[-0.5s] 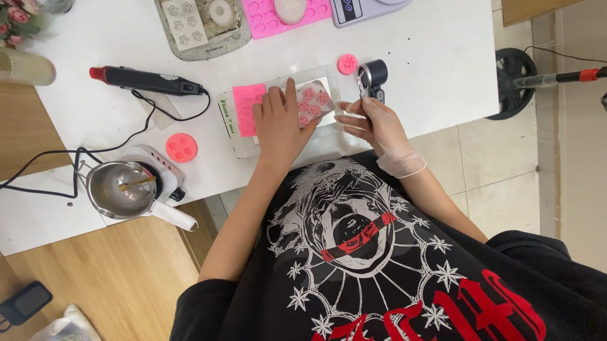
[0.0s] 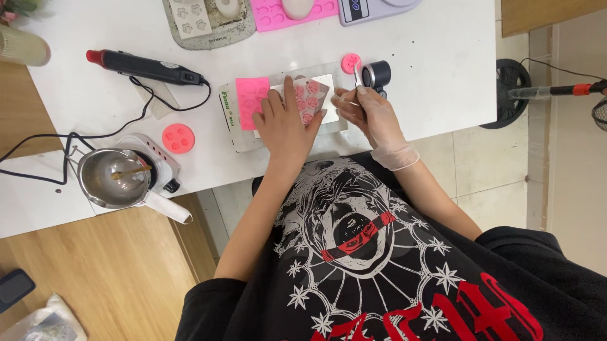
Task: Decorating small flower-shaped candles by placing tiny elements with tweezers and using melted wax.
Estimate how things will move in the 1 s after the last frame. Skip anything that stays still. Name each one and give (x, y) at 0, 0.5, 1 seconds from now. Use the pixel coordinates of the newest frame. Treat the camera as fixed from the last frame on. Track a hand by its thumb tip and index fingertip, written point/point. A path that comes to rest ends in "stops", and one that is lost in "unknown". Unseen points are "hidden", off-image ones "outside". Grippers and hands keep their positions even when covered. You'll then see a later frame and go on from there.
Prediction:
metal tweezers: (358, 81) (354, 82) (356, 65)
left hand: (323, 112)/(285, 79) (313, 138)/(288, 83) (321, 128)/(286, 70)
right hand: (363, 88)/(348, 100) (357, 88)/(342, 99) (356, 80)/(342, 79)

